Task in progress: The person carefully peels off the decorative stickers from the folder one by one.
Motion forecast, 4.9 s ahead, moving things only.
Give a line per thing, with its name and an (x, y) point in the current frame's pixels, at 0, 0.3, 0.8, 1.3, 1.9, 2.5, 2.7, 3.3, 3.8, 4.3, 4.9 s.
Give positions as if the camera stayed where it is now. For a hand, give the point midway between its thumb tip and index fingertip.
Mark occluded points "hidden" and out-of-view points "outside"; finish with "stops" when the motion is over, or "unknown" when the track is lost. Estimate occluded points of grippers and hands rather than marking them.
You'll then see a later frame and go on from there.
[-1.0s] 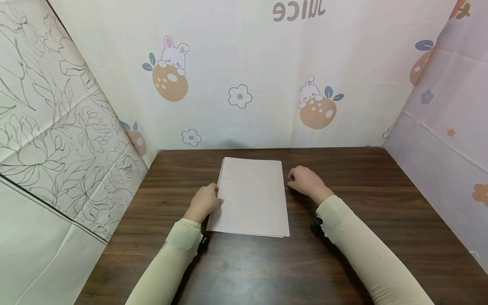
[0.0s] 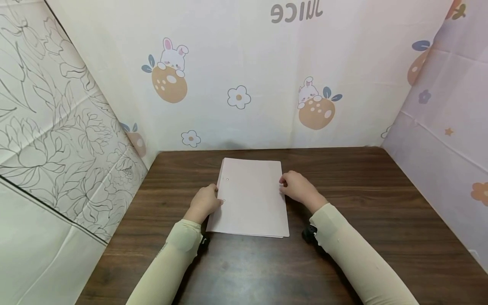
pale pink folder: (250, 197) (250, 197) (250, 197) (250, 197) (249, 197) (248, 197) (249, 197) (249, 197) (248, 197) (251, 194) (252, 184)
left hand: (226, 196) (226, 196) (226, 196) (226, 196) (225, 201) (223, 199) (224, 199) (225, 199) (224, 195) (232, 198) (239, 180)
right hand: (289, 186) (287, 188) (284, 190) (287, 192) (288, 194) (286, 196) (286, 196) (286, 197) (286, 198) (285, 199) (281, 195)

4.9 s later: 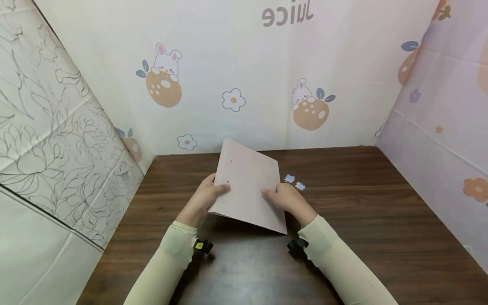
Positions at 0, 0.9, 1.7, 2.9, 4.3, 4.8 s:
pale pink folder: (248, 186) (248, 173) (251, 155) (263, 148) (254, 156) (257, 156)
purple-pink cartoon sticker: hidden hidden hidden (259, 111) (230, 110) (230, 110)
left hand: (235, 182) (240, 175) (252, 178) (263, 188) (267, 187) (257, 180)
right hand: (277, 197) (269, 183) (264, 169) (266, 166) (279, 161) (292, 156)

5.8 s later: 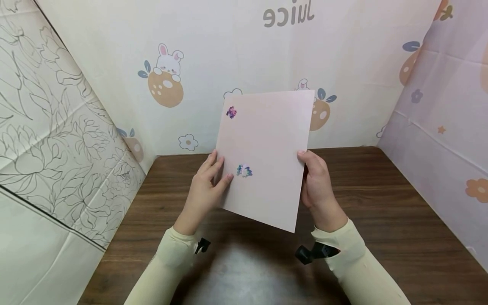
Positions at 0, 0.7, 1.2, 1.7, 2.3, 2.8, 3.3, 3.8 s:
pale pink folder: (264, 155) (261, 157) (256, 156) (253, 157) (251, 165) (251, 172) (250, 177) (249, 182)
purple-pink cartoon sticker: (232, 113) (228, 115) (222, 115) (220, 118) (220, 124) (220, 134) (219, 141) (220, 146)
left hand: (235, 166) (228, 164) (225, 168) (221, 171) (220, 172) (220, 181) (220, 185) (221, 190)
right hand: (304, 153) (304, 153) (302, 150) (299, 151) (297, 156) (294, 165) (292, 170) (291, 175)

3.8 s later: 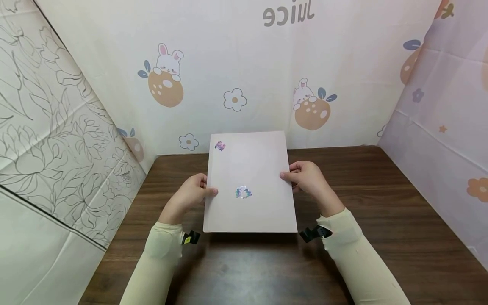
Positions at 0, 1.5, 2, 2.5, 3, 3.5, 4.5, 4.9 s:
pale pink folder: (249, 181) (249, 195) (250, 199) stops
purple-pink cartoon sticker: (220, 146) (221, 165) (223, 170) (223, 172) (223, 174) stops
left hand: (220, 189) (224, 201) (225, 204) (225, 207) (224, 209) (225, 210) (228, 204) (229, 204)
right hand: (291, 174) (288, 185) (288, 188) (287, 190) stops

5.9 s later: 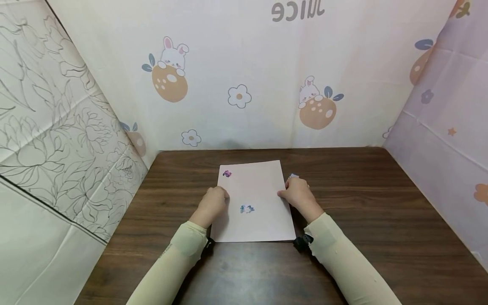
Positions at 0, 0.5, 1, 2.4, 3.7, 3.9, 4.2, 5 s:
right hand: (290, 194) (289, 193) (286, 192) (267, 180) (245, 178) (243, 177) (241, 176) (237, 175)

